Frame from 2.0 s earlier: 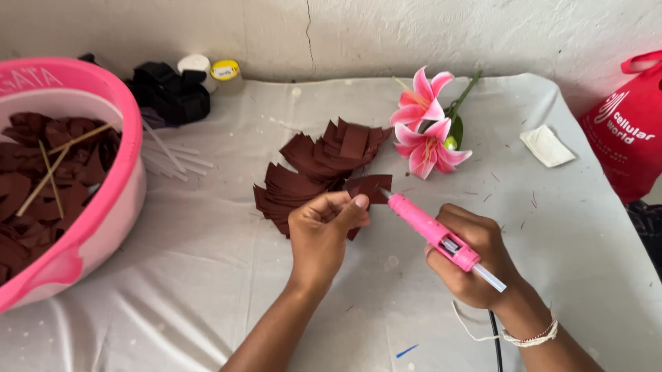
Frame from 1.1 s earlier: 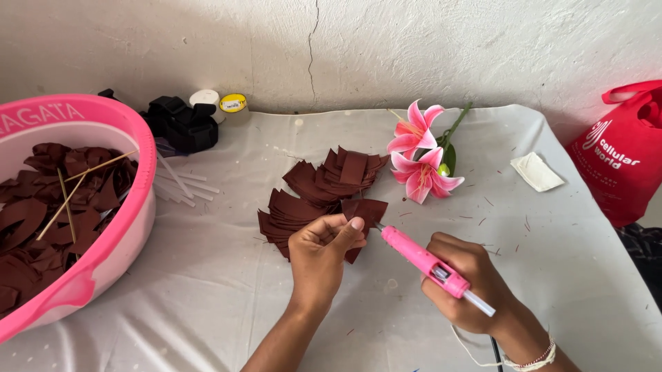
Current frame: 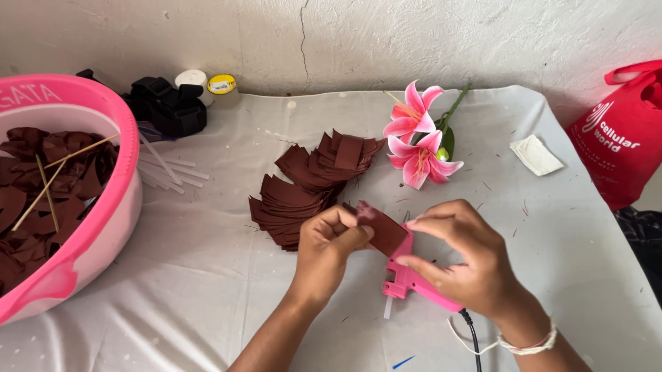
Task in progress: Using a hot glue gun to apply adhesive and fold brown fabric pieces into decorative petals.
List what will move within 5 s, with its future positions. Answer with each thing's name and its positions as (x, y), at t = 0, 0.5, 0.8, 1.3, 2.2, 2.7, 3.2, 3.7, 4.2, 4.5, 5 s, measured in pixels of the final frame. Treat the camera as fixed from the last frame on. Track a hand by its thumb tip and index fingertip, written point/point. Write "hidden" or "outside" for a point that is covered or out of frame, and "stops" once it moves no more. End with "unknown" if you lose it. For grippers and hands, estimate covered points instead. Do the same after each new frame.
brown fabric piece: (383, 229) (393, 241) (391, 240) (392, 239) (393, 239) (389, 232) (384, 231) (396, 221) (406, 236) (400, 229) (375, 210)
left hand: (368, 229)/(355, 238) (385, 242)/(374, 250) (384, 242)/(371, 248) (390, 243)/(373, 255) (395, 256)/(377, 223) (394, 246)/(379, 218) (392, 244)/(369, 214) (387, 233)/(364, 204) (402, 249)/(387, 215) (394, 242)/(383, 218) (373, 220)/(359, 196)
right hand: (396, 259)/(411, 226) (398, 265)/(420, 245) (404, 257)/(408, 253) (404, 249)/(412, 250) (427, 226)/(418, 217) (404, 253)/(405, 218) (401, 251)/(402, 220) (405, 242)/(418, 212) (423, 229)/(425, 224) (446, 210)/(434, 208) (457, 217)/(454, 246)

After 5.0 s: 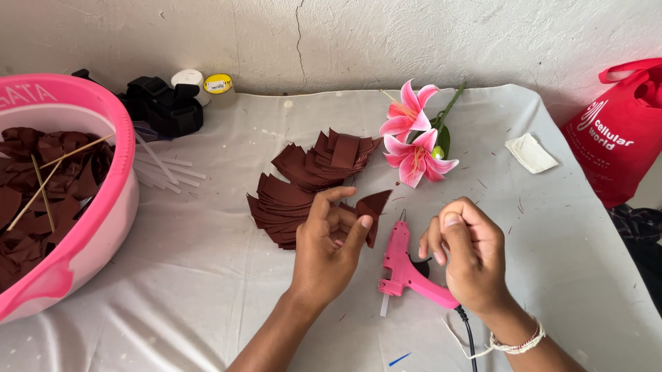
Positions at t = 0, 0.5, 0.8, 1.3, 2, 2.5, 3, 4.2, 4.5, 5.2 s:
pink hot glue gun: (402, 271) (402, 271) (406, 263) (430, 240) (425, 244) (427, 246) (426, 249) (423, 246) (409, 257) (387, 297)
brown fabric piece: (370, 209) (359, 197) (350, 192) (354, 192) (366, 198) (366, 201) (363, 200) (360, 203) (333, 181) (381, 213)
left hand: (368, 218)/(354, 195) (354, 206)/(356, 223) (344, 201)/(350, 208) (347, 203)/(353, 199) (355, 210)/(366, 214) (354, 209)/(362, 212) (350, 206)/(359, 210) (348, 208)/(355, 205) (323, 198)/(323, 180) (371, 221)/(374, 221)
right hand: (450, 215)/(447, 244) (409, 278)/(430, 262) (419, 285)/(413, 255) (421, 246)/(442, 261) (416, 247)/(444, 261) (419, 250)/(449, 262) (419, 251)/(446, 266) (422, 248)/(446, 263) (392, 289)/(436, 270) (396, 239)/(396, 241)

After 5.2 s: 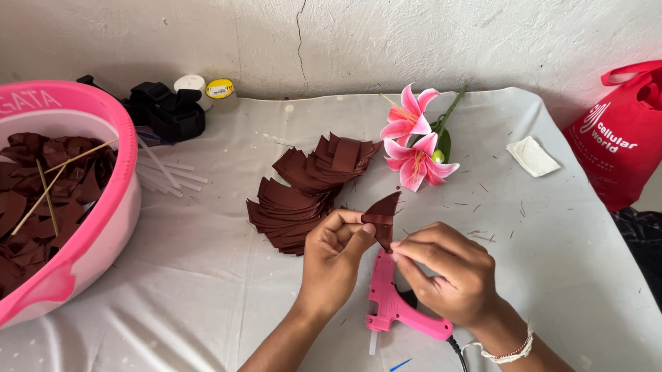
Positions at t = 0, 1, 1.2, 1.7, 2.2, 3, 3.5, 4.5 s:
brown fabric piece: (382, 217) (391, 225) (389, 223) (396, 229) (387, 223) (382, 221) (387, 229) (403, 233)
left hand: (371, 225)/(375, 225) (382, 236)/(375, 242) (396, 251)/(381, 224) (396, 250)/(366, 217) (382, 245)/(368, 214) (368, 221)/(372, 220) (373, 226)/(377, 224) (393, 247)/(388, 219)
right hand: (396, 244)/(396, 246) (400, 242)/(409, 250) (400, 242)/(417, 245) (403, 241)/(423, 214) (436, 222)/(426, 226) (450, 228)/(447, 254) (453, 207)/(434, 222) (425, 225)/(420, 224)

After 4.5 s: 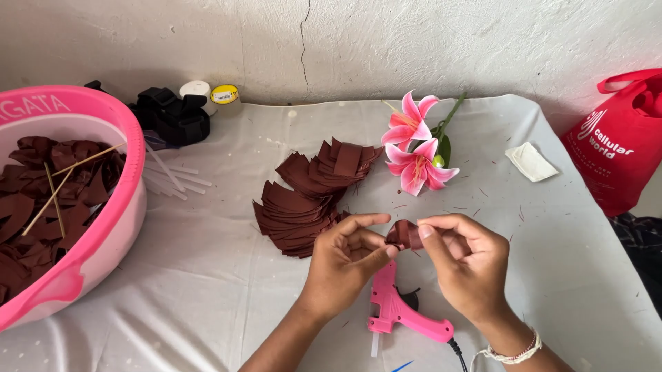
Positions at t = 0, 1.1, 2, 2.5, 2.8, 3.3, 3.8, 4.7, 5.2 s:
pink hot glue gun: (391, 303) (454, 238) (443, 245) (440, 250) (424, 261) (398, 300) stops
brown fabric piece: (404, 235) (365, 198) (378, 204) (372, 202) (359, 198) (386, 221) (410, 260) (407, 261) (360, 202)
left hand: (395, 248)/(389, 221) (350, 215)/(337, 190) (364, 221)/(349, 192) (359, 217)/(345, 193) (343, 210)/(330, 190) (368, 227)/(352, 201) (402, 259)/(392, 227) (398, 263)/(400, 233) (340, 207)/(342, 202)
right hand: (426, 227)/(421, 226) (450, 269)/(435, 267) (447, 275)/(433, 276) (445, 266)/(441, 271) (443, 271)/(444, 271) (409, 256)/(406, 232) (410, 240)/(410, 254) (410, 241)/(411, 252) (425, 340)/(414, 292)

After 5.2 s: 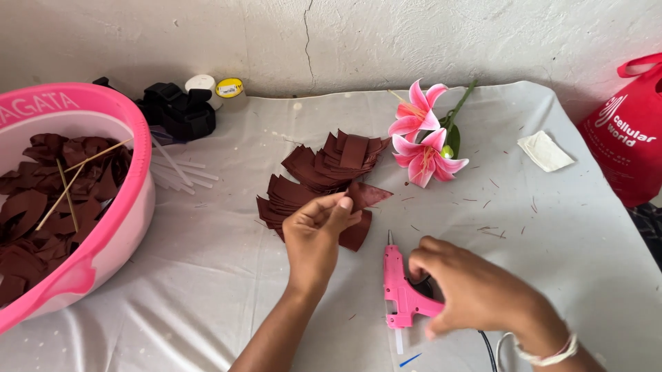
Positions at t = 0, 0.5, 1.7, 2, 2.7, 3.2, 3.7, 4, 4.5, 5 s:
pink hot glue gun: (401, 292) (462, 214) (431, 244) (430, 244) (409, 268) (398, 300) stops
brown fabric piece: (366, 195) (353, 192) (371, 200) (370, 200) (364, 195) (400, 240) (399, 246) (402, 247) (406, 237) (396, 227)
left hand: (345, 201)/(348, 195) (333, 195)/(338, 201) (354, 202)/(354, 210) (353, 202)/(353, 210) (342, 195)/(343, 202) (386, 226)/(387, 229) (394, 233)/(394, 239) (396, 237)/(397, 242) (409, 254)/(403, 227) (396, 241)/(392, 217)
right hand: (433, 334)/(422, 287) (470, 249)/(471, 270) (410, 250)/(448, 264) (410, 251)/(449, 267) (412, 288)/(432, 277) (417, 253)/(406, 247) (408, 265)/(410, 257) (406, 262)/(414, 260) (406, 253)/(438, 245) (416, 237)/(411, 231)

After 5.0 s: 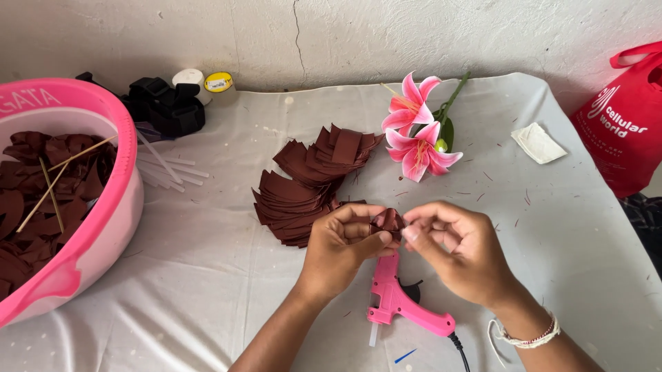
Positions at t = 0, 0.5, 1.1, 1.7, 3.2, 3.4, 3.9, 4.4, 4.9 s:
pink hot glue gun: (392, 296) (392, 296) (392, 296) (392, 296) (392, 296) (405, 248) (451, 201) (444, 203) (418, 243)
brown fabric piece: (389, 222) (391, 222) (370, 201) hidden hidden hidden hidden hidden hidden
brown fabric piece: (354, 204) (354, 204) (354, 204) (354, 204) (354, 204) (354, 204) (355, 209) (392, 233) (351, 201)
left hand: (389, 236)/(385, 211) (380, 228)/(383, 199) (354, 205)/(347, 176) (181, 209)/(184, 191) (308, 193)/(312, 194) (329, 201)/(319, 230) (351, 229)/(343, 187) (387, 241)/(387, 218) (341, 207)/(345, 203)
right hand: (410, 232)/(405, 225) (410, 224)/(415, 218) (438, 215)/(427, 212) (429, 221)/(433, 212) (407, 331)/(423, 294) (419, 275)/(422, 261) (448, 220)/(442, 214) (409, 227)/(431, 225) (422, 246)/(412, 254)

